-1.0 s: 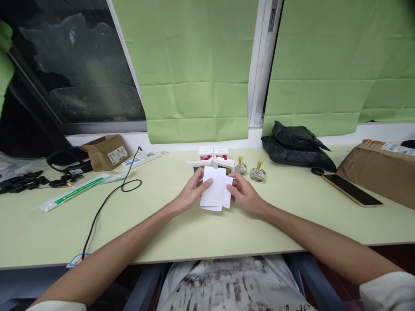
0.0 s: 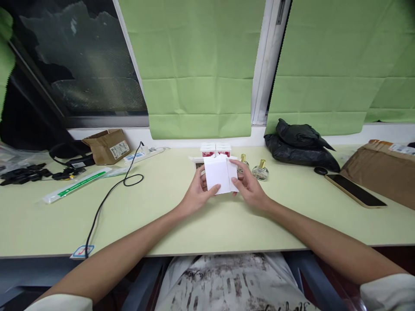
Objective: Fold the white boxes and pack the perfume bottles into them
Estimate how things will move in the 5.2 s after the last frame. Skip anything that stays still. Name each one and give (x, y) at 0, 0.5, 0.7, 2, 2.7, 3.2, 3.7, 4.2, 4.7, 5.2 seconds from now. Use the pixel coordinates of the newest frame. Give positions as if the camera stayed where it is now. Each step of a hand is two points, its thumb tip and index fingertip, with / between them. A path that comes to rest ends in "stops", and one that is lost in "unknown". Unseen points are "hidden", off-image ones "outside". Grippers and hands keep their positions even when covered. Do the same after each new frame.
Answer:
white folded cardboard insert: (220, 175) (220, 181) (220, 181) (232, 167) (220, 182) (221, 179) (221, 185) (220, 183) (218, 182) (217, 180)
white perfume box with gold picture: (200, 166) (200, 166) (200, 166) (204, 170) (213, 178) (214, 183) (221, 189) (222, 186) stops
left hand: (221, 185)/(210, 166) (225, 195)/(221, 176) (222, 192)/(220, 175) (203, 173)/(196, 163) (203, 181)/(210, 172) (203, 181)/(209, 173) (207, 187)/(215, 178) (203, 186)/(211, 176) (202, 186)/(207, 176) (202, 185)/(206, 174)
right hand: (233, 179)/(231, 163) (226, 184)/(226, 183) (226, 186)/(228, 177) (238, 174)/(246, 163) (238, 181)/(232, 178) (237, 179)/(232, 175) (230, 182)/(223, 181) (228, 185)/(223, 186) (220, 196)/(221, 183) (222, 194)/(221, 182)

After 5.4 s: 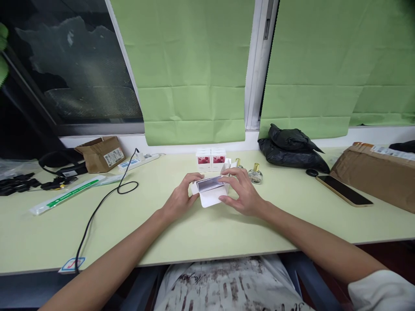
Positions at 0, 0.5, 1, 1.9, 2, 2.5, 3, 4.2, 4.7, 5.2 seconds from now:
white perfume box with gold picture: (211, 190) (211, 190) (196, 173) (197, 178) (197, 177) (197, 178) (202, 181) (217, 191) (218, 193) (217, 190)
white perfume box with gold picture: (228, 165) (228, 165) (228, 165) (226, 178) (225, 176) (219, 172) (220, 165) stops
round glass perfume bottle with gold cap: (239, 164) (239, 164) (239, 164) (239, 164) (239, 164) (239, 164) (239, 164) (232, 163) (219, 186) (216, 182)
left hand: (199, 191)/(201, 180) (201, 193)/(200, 181) (194, 179)/(186, 172) (195, 179)/(189, 174) (195, 179)/(189, 174) (197, 180)/(189, 175) (199, 187)/(196, 178) (204, 194)/(210, 184) (203, 194)/(210, 184) (210, 195)/(210, 183)
right hand: (219, 198)/(218, 181) (219, 202)/(218, 181) (239, 174)/(240, 161) (228, 173)/(223, 167) (226, 170)/(221, 165) (220, 167)/(216, 160) (239, 154)/(237, 149) (241, 164)/(239, 154) (229, 190)/(224, 184) (224, 183)/(217, 177)

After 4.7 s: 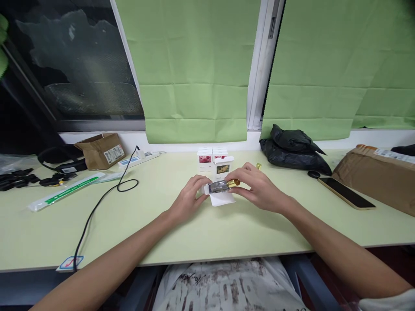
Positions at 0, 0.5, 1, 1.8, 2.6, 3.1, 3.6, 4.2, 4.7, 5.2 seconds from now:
round glass perfume bottle with gold cap: (222, 186) (218, 182) (217, 177) (218, 178) (217, 178) hidden hidden hidden hidden hidden
left hand: (204, 193)/(212, 184) (211, 195)/(212, 182) (217, 195)/(215, 181) (216, 196)/(214, 182) (216, 196)/(214, 184) (216, 196)/(214, 184) (216, 196)/(214, 184) (211, 190)/(201, 181) (211, 192)/(210, 184) (209, 190)/(212, 182)
right hand: (231, 191)/(227, 184) (227, 183)/(219, 176) (224, 173)/(221, 173) (232, 176)/(217, 176) (232, 178)/(217, 174) (231, 180)/(217, 176) (232, 180)/(221, 176) (229, 186)/(220, 182) (236, 173)/(233, 169) (228, 179)/(224, 178)

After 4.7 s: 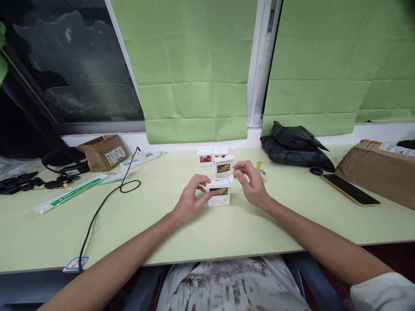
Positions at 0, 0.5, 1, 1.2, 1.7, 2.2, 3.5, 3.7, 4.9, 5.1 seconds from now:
white perfume box with gold picture: (219, 193) (218, 197) (221, 200) (219, 194) (218, 193) (217, 194) (218, 196) (217, 199) (202, 180) (201, 173)
left hand: (212, 191)/(211, 184) (210, 190)/(212, 182) (227, 207)/(226, 183) (226, 206)/(222, 181) (225, 202)/(219, 178) (223, 199)/(218, 181) (223, 204)/(221, 181) (218, 198)/(222, 180) (201, 181)/(202, 168) (198, 173)/(200, 161)
right hand: (237, 173)/(234, 169) (228, 179)/(224, 177) (229, 177)/(227, 176) (228, 179)/(225, 177) (223, 183)/(221, 178) (223, 182)/(223, 180) (219, 185)/(223, 182) (221, 183)/(224, 183) (230, 175)/(233, 166) (241, 165)/(244, 157)

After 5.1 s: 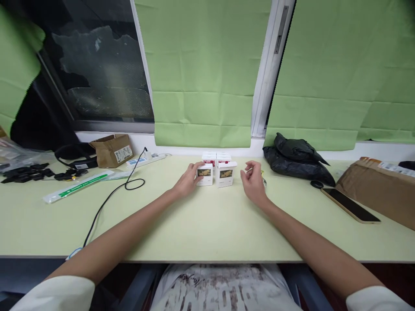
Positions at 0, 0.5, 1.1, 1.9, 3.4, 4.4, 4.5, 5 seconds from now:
white perfume box with gold picture: (205, 175) (207, 167) stops
white perfume box with gold picture: (226, 175) (226, 175) (227, 172) (228, 182) (231, 189) stops
round glass perfume bottle with gold cap: (263, 180) (257, 181) (256, 180) (233, 169) (232, 177) hidden hidden hidden
left hand: (201, 176)/(204, 165) (204, 177)/(201, 172) (222, 177)/(216, 161) (215, 187)/(217, 176) (222, 189)/(218, 179) (222, 193)/(215, 180) (222, 193)/(214, 180) (222, 194)/(224, 184)
right hand: (243, 171)/(247, 164) (251, 177)/(259, 175) (252, 181)/(257, 176) (239, 176)/(242, 167) (233, 178)/(231, 181) (239, 180)/(234, 184) (238, 182)/(233, 185) (247, 168)/(243, 176)

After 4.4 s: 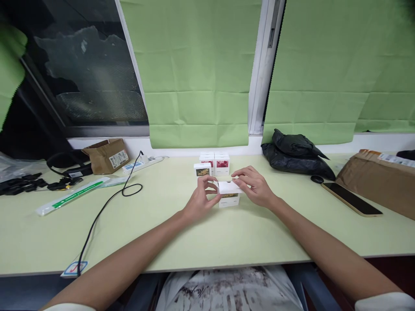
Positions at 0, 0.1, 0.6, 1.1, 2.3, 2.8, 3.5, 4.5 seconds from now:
white perfume box with gold picture: (229, 194) (228, 195) (229, 194) (228, 195) (228, 200) (226, 197) (224, 198) (218, 197)
left hand: (222, 195)/(213, 182) (221, 194)/(213, 182) (222, 196)/(223, 185) (219, 194)/(223, 187) (233, 203)/(229, 181) (232, 204)/(229, 182) (229, 205)/(231, 184) (216, 192)/(217, 184)
right hand: (238, 181)/(234, 185) (237, 183)/(232, 186) (246, 168)/(242, 176) (238, 180)/(234, 179) (228, 184)/(226, 181) (231, 184)/(229, 180) (230, 190)/(227, 181) (224, 197)/(218, 183)

